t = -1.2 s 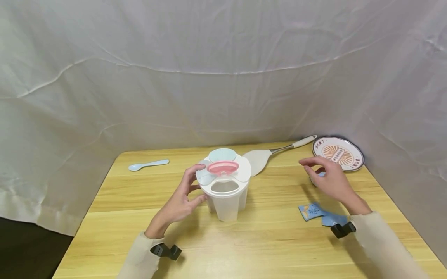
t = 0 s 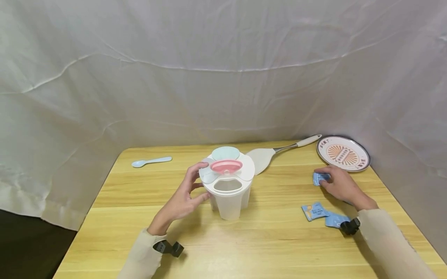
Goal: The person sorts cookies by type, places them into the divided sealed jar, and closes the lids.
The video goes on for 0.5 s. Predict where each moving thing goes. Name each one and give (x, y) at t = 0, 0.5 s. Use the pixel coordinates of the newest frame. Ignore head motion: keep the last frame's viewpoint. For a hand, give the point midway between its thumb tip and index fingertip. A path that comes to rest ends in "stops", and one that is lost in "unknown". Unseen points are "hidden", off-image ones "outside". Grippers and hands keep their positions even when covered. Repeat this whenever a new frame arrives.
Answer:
blue cookie packet: (321, 179) (311, 174)

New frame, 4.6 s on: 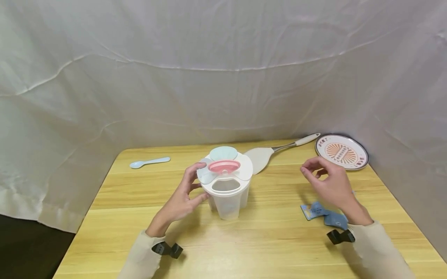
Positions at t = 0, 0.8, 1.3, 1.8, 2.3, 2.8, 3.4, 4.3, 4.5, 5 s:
blue cookie packet: hidden (338, 192) (340, 193) (317, 179) (282, 170) (254, 171) (232, 178) (231, 205) stops
right hand: (304, 169) (335, 187) (337, 188) (318, 175) (289, 171) (263, 166) (242, 175) (258, 178) (267, 177) (286, 179)

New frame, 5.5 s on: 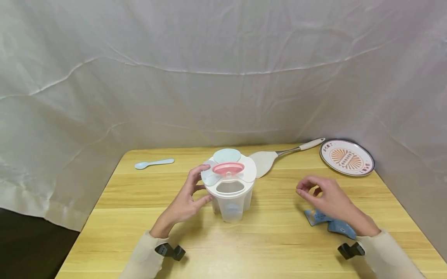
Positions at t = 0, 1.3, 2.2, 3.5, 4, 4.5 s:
blue cookie packet: (316, 218) (317, 215) (294, 193) (234, 180) (231, 181) hidden
right hand: (299, 192) (309, 210) (293, 191) (248, 175) (241, 177) (243, 177)

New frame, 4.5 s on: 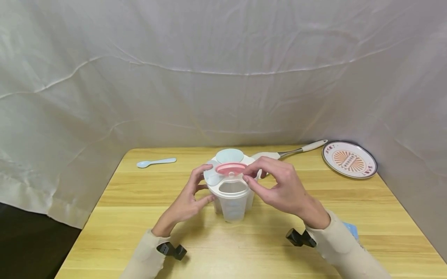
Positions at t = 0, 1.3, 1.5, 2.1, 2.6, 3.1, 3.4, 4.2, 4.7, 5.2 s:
blue cookie packet: (351, 230) (351, 230) (351, 230) (351, 230) (351, 230) (346, 231) (345, 232) (320, 210) (297, 197) (274, 192)
right hand: (247, 177) (286, 189) (295, 191) (318, 202) (328, 216) (334, 219) (334, 221) (314, 201) (294, 189) (284, 184)

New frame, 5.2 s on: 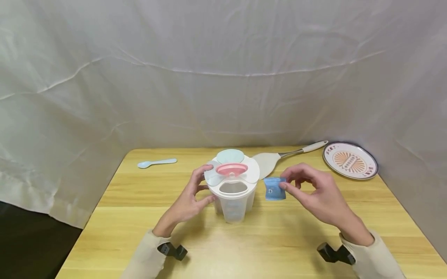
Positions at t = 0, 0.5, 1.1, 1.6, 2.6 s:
blue cookie packet: (275, 188) (258, 178) (236, 180) hidden hidden
right hand: (284, 184) (272, 174) (247, 178) (250, 175) (234, 177)

